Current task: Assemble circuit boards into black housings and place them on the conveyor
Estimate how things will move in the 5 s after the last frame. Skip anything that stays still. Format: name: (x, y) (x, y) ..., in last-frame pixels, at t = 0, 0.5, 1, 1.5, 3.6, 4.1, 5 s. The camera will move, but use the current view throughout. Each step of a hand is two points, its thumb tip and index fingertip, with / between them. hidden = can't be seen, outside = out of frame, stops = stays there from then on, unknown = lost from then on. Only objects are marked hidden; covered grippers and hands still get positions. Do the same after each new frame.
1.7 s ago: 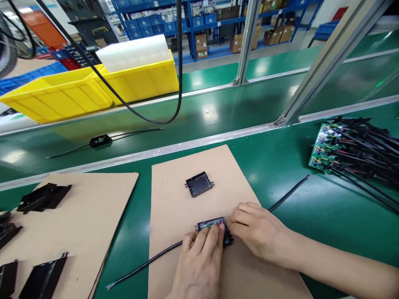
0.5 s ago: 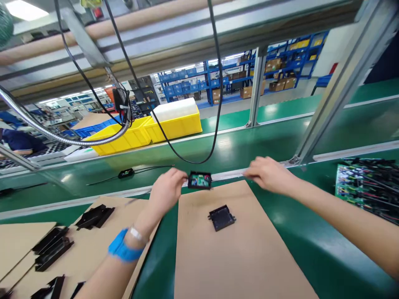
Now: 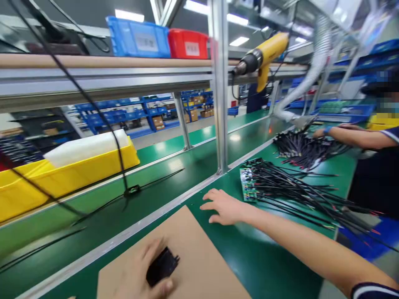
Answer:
black plastic housing: (162, 266) (165, 277) (169, 292) (169, 292) (169, 292) outside outside
green circuit board with cables: hidden hidden (215, 239) (157, 217) (192, 298) (173, 296) outside
right hand: (213, 215)/(205, 204) (257, 174)/(257, 174) (302, 247)/(293, 217) (228, 219)/(225, 226) outside outside outside

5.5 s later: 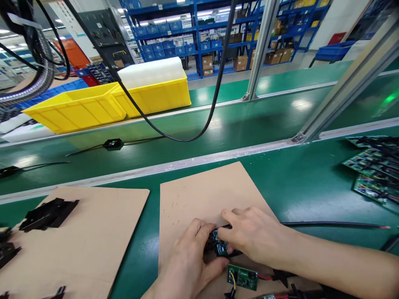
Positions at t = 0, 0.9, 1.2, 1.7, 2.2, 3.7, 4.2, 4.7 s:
black plastic housing: (221, 242) (226, 244) (228, 244) (226, 244) (223, 243) (231, 239) stops
green circuit board with cables: (221, 243) (225, 246) (225, 245) (224, 245) (221, 243) (231, 237) stops
left hand: (219, 260)/(220, 230) (196, 249)/(205, 254) (200, 248)/(210, 253) (200, 250)/(205, 252) (203, 248)/(210, 249) (214, 257)/(237, 240) (226, 271)/(237, 243) (223, 269)/(244, 241)
right hand: (230, 239)/(229, 240) (233, 241)/(229, 241) (232, 238)/(228, 241) (231, 235)/(228, 243) (226, 261)/(230, 257) (251, 234)/(257, 244) (255, 236)/(254, 247) (254, 235)/(256, 248)

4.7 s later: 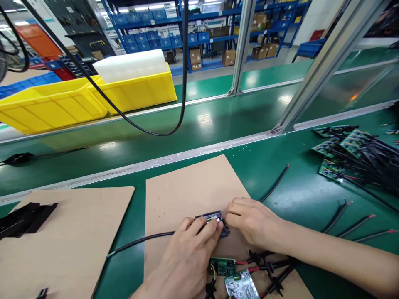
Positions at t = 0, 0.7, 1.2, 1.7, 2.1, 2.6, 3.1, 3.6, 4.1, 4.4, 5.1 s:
black plastic housing: (212, 224) (210, 230) (165, 151) (114, 150) stops
green circuit board with cables: (213, 222) (209, 232) (158, 152) (98, 155) stops
green circuit board with cables: (223, 267) (223, 267) (223, 267) (223, 267) (223, 267) (223, 267) (223, 267) (223, 267) (223, 267) (223, 267) (204, 246)
black plastic housing: hidden hidden hidden outside outside outside (174, 227) (217, 238) (219, 245) (221, 250) (228, 267)
black plastic housing: hidden hidden hidden hidden hidden hidden (146, 250) (209, 215) (208, 220) stops
black plastic housing: hidden hidden hidden hidden hidden outside (14, 292) (205, 194) (201, 201) stops
black plastic housing: hidden hidden hidden hidden hidden hidden (54, 270) (199, 183) (192, 182) (195, 184) (195, 184)
black plastic housing: hidden hidden hidden hidden hidden hidden hidden (194, 172) (189, 168) (182, 169) (190, 169)
left hand: (204, 252)/(223, 225) (202, 246)/(202, 219) (162, 164)/(162, 142) outside outside outside outside/(39, 278) (198, 185)/(196, 183) (189, 173)/(186, 170) (183, 171)/(181, 169) (214, 260)/(210, 252)
right hand: (232, 219)/(234, 230) (222, 222)/(215, 213) (234, 141)/(231, 141) (167, 203)/(159, 206) outside outside (140, 248)/(157, 246) (220, 234)/(211, 231) (219, 234)/(207, 235) (219, 236)/(207, 237) (235, 251)/(223, 236)

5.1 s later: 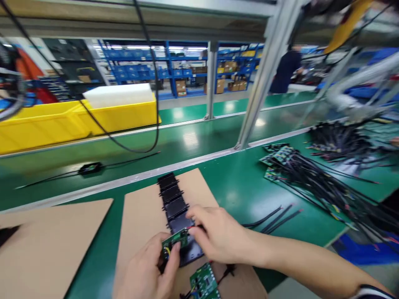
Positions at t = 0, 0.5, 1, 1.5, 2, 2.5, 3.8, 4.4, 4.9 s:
green circuit board with cables: (175, 243) (185, 247) (192, 253) (190, 253) (190, 254) (188, 257) (191, 243) (190, 243) (192, 241)
black plastic housing: (189, 249) (189, 248) (191, 251) (190, 250) (190, 252) (188, 254) (190, 244) (189, 243) (192, 242)
left hand: (178, 244)/(177, 241) (180, 262)/(178, 237) (182, 269)/(184, 244) (174, 267)/(182, 247) (170, 273)/(180, 257) (168, 266)/(177, 254) (188, 269)/(198, 253) (187, 273)/(197, 256) (186, 268)/(198, 254)
right hand: (193, 234)/(186, 225) (192, 246)/(192, 239) (199, 243)/(196, 246) (199, 246)/(196, 251) (200, 241)/(196, 251) (188, 249)/(191, 246) (217, 229)/(213, 235) (209, 239)/(209, 249) (209, 240)/(210, 243)

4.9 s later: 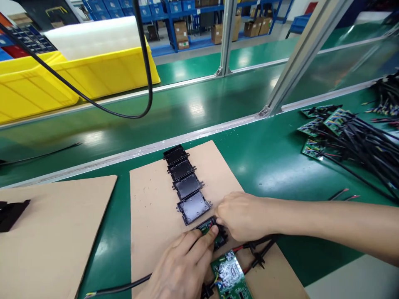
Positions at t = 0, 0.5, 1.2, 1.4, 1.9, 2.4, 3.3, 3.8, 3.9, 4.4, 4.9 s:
green circuit board with cables: (211, 232) (210, 237) (210, 232) (206, 241) (153, 125) (58, 143) stops
green circuit board with cables: (228, 272) (228, 272) (228, 272) (228, 272) (228, 272) (227, 272) (196, 232) stops
black plastic housing: (211, 233) (211, 239) (210, 234) (206, 241) (153, 125) (58, 143) stops
black plastic housing: (193, 208) (193, 208) (193, 208) (193, 208) (193, 208) (196, 218) (195, 235) (201, 234) stops
left hand: (205, 259)/(217, 243) (204, 268)/(221, 241) (207, 271)/(217, 230) (191, 257)/(193, 226) (144, 140)/(142, 138) (193, 236)/(199, 227) (192, 248)/(191, 223) (192, 253)/(192, 219) (189, 250)/(189, 222) (176, 243)/(188, 237) (175, 248)/(186, 231)
right hand: (230, 228)/(231, 230) (227, 223)/(226, 230) (225, 220)/(226, 227) (226, 226)/(224, 226) (205, 111)/(199, 111) (240, 263)/(245, 262) (204, 227)/(205, 226) (206, 227)/(205, 231) (207, 225)/(204, 231) (204, 222)/(206, 230) (198, 236)/(197, 227)

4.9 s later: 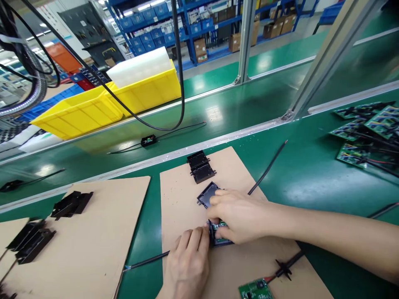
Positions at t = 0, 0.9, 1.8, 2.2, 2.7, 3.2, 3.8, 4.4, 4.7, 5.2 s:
green circuit board with cables: (220, 232) (225, 226) (220, 221) (227, 222) (231, 225) (179, 149) (168, 136) stops
green circuit board with cables: (256, 291) (256, 291) (256, 291) (256, 291) (256, 291) hidden hidden (232, 241) (222, 229) (221, 231)
black plastic housing: (221, 233) (226, 227) (222, 224) (228, 225) (231, 227) (180, 153) (161, 143) stops
black plastic housing: (209, 196) (209, 196) (209, 196) (209, 196) (209, 196) (209, 196) (219, 212) (224, 236) (218, 236) (216, 230)
left hand: (199, 241)/(208, 228) (215, 247)/(231, 236) (216, 247)/(232, 222) (227, 254)/(235, 225) (225, 256)/(235, 223) (183, 165)/(180, 146) (217, 229)/(221, 209) (223, 256)/(225, 265) (222, 255)/(215, 218) (219, 247)/(216, 218)
right hand: (219, 233)/(218, 224) (234, 243)/(231, 226) (254, 223)/(251, 233) (250, 232)/(248, 231) (246, 222)/(247, 228) (239, 134)/(233, 135) unknown

